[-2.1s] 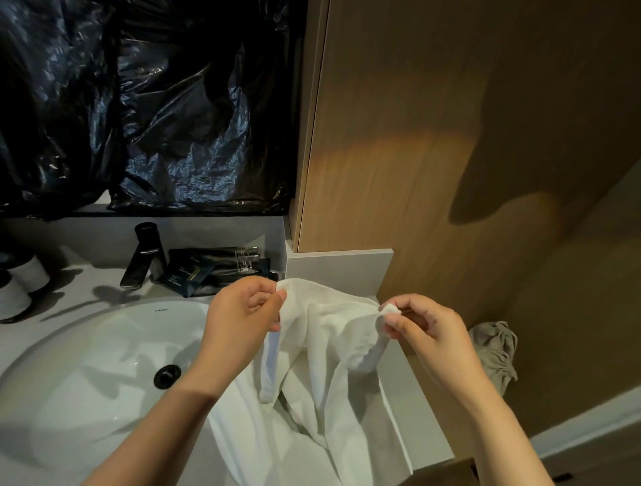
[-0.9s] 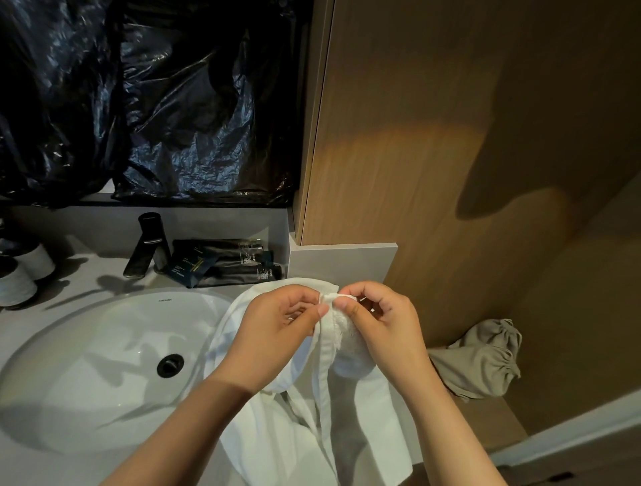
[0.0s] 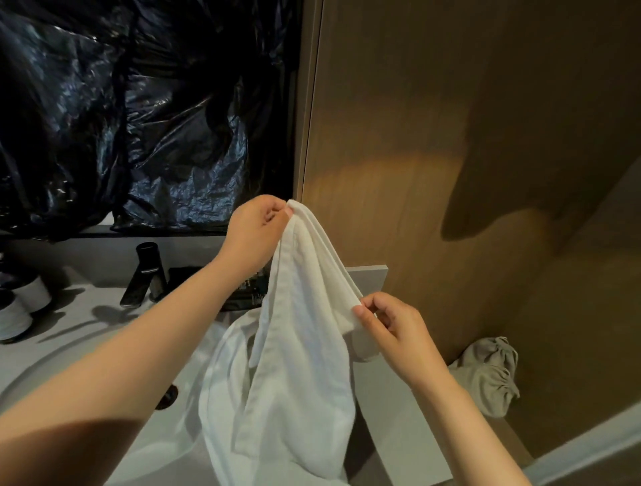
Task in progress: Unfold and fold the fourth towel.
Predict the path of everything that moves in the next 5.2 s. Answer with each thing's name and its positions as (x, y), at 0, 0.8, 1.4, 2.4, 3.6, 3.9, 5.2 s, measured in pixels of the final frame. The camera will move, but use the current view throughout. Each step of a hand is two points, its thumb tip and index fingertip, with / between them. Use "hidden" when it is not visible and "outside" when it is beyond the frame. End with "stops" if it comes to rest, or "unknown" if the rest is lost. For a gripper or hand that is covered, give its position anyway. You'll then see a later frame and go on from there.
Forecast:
white towel: (302, 346) (325, 299) (364, 273) (356, 281) (322, 391) (326, 386) (395, 315)
left hand: (285, 204)/(291, 209) (275, 147)/(281, 151) (269, 125)/(274, 120) (324, 155)/(330, 161) (339, 345)/(333, 352) (343, 338)/(337, 348) (377, 290)/(355, 304)
right hand: (354, 307)/(351, 318) (429, 286)/(432, 306) (496, 219)/(495, 222) (478, 198)/(485, 191) (354, 327)/(347, 334) (361, 309)/(352, 315) (461, 152)/(454, 156)

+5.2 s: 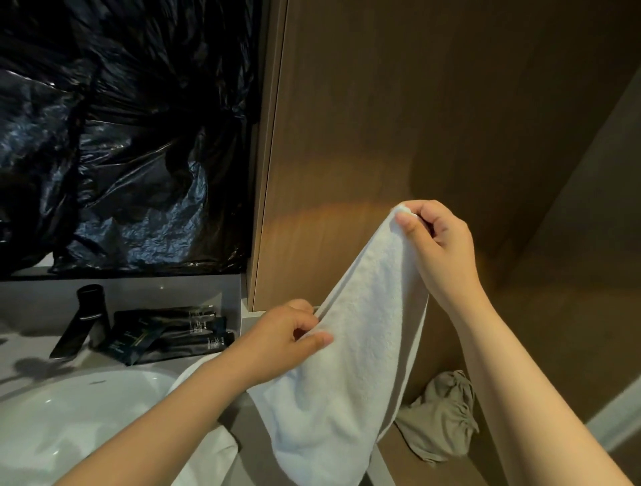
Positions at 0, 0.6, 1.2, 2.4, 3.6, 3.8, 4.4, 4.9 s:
white towel: (346, 361) (346, 361) (334, 359) (324, 361) (354, 345) (358, 340) (327, 315) (317, 315)
left hand: (330, 335)/(309, 349) (283, 333)/(260, 353) (255, 337)/(249, 344) (228, 334)/(214, 350) (281, 353)/(273, 333) (290, 347)/(285, 345) (228, 272)/(226, 274) (214, 206)/(209, 192)
right hand: (398, 209)/(392, 213) (412, 216)/(403, 220) (417, 220)/(407, 226) (410, 223)/(400, 230) (397, 186)/(386, 196) (403, 180)/(392, 188) (449, 221)/(439, 231) (461, 237)/(451, 241)

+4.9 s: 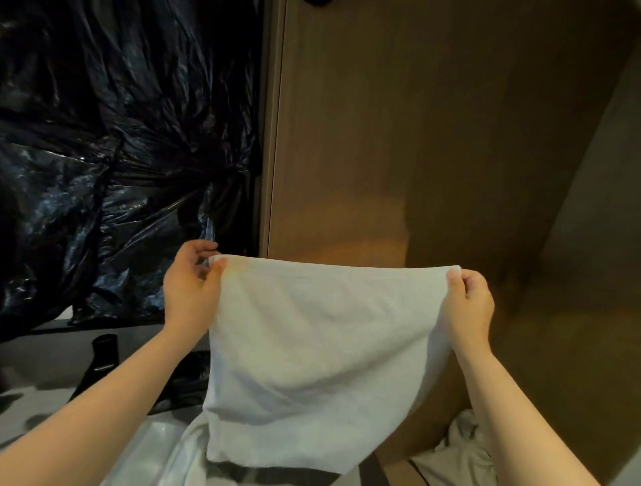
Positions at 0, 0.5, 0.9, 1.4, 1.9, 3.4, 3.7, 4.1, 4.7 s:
white towel: (320, 356) (296, 421) (290, 466) (281, 473) (319, 473) (340, 414) (333, 423) (332, 419) (328, 351)
left hand: (220, 256)/(216, 244) (288, 316)/(268, 288) (299, 392)/(290, 357) (284, 425)/(288, 421) (312, 418)/(295, 436) (234, 387)/(240, 385) (229, 391)/(236, 394) (223, 385)/(218, 396) (234, 266)/(224, 273)
right hand: (455, 270)/(447, 275) (388, 313)/(395, 297) (320, 388)/(310, 368) (312, 399)/(306, 403) (346, 351)/(337, 349) (411, 273)/(403, 274) (414, 282)/(408, 283) (411, 285)/(404, 286) (449, 242)/(443, 245)

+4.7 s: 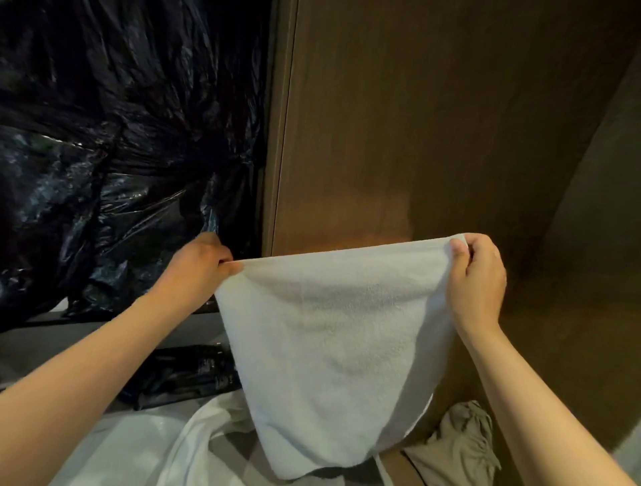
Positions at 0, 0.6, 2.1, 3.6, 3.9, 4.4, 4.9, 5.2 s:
white towel: (335, 346) (337, 311) (328, 442) (319, 450) (318, 456) (318, 457) (318, 460) (310, 446)
left hand: (240, 259)/(230, 266) (241, 205)/(235, 207) (264, 340)/(255, 349) (308, 373)/(313, 364) (303, 380)/(309, 372) (306, 373)/(312, 362) (315, 384)/(314, 364) (294, 370)/(298, 350)
right hand: (458, 238)/(452, 242) (477, 226)/(472, 232) (430, 358)/(429, 364) (340, 382)/(323, 372) (325, 387)/(319, 383) (322, 370)/(325, 380) (325, 374)/(319, 380) (356, 386)/(360, 384)

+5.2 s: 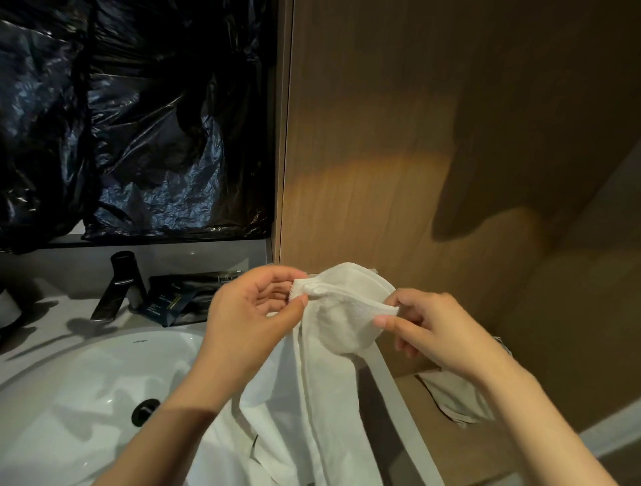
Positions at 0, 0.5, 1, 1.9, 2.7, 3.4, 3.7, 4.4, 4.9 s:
white towel: (320, 376) (311, 325) (306, 284) (331, 303) (359, 301) (349, 321) (345, 315) (321, 420) (319, 438)
left hand: (305, 300)/(308, 279) (303, 217)/(306, 195) (312, 178)/(314, 150) (298, 196)/(301, 174) (335, 185)/(338, 157) (324, 278)/(316, 245) (317, 291)/(309, 302) (316, 367)/(294, 366) (290, 394)/(267, 398)
right hand: (374, 319)/(378, 318) (399, 289)/(409, 298) (387, 279)/(385, 286) (427, 246)/(425, 249) (464, 221)/(464, 189) (368, 196)/(372, 211) (378, 183)/(382, 203) (421, 349)/(416, 367) (414, 374)/(409, 391)

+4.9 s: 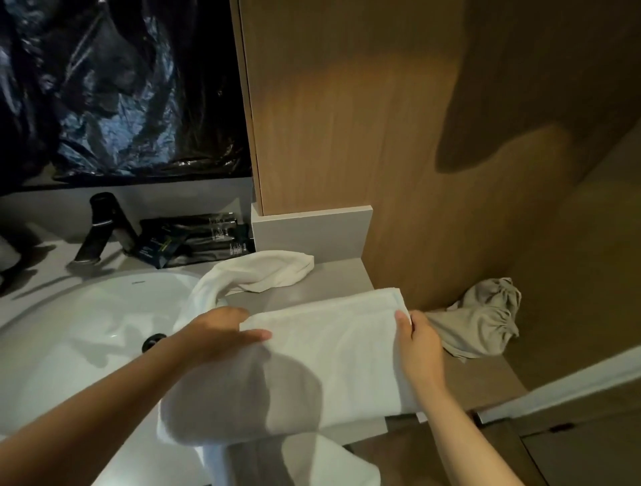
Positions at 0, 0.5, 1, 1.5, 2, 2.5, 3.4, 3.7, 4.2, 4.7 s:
white towel: (301, 371) (286, 400) (268, 404) (234, 417) (221, 411) (219, 411) (238, 423) (238, 422) (240, 420) (242, 417)
left hand: (272, 331)/(251, 334) (246, 345)/(227, 339) (171, 355)/(157, 335) (135, 375)/(160, 378) (143, 353)/(152, 350) (147, 430)/(163, 409) (140, 458)/(145, 468) (141, 458)/outside (146, 451)/(134, 428) (143, 386)/(146, 394)
right hand: (401, 312)/(395, 329) (376, 343)/(377, 359) (311, 339)/(313, 320) (185, 345)/(193, 327) (195, 332)/(192, 330) (177, 341)/(185, 344) (168, 368)/(171, 357) (175, 359)/(182, 357) (177, 350)/(170, 365) (199, 357)/(211, 347)

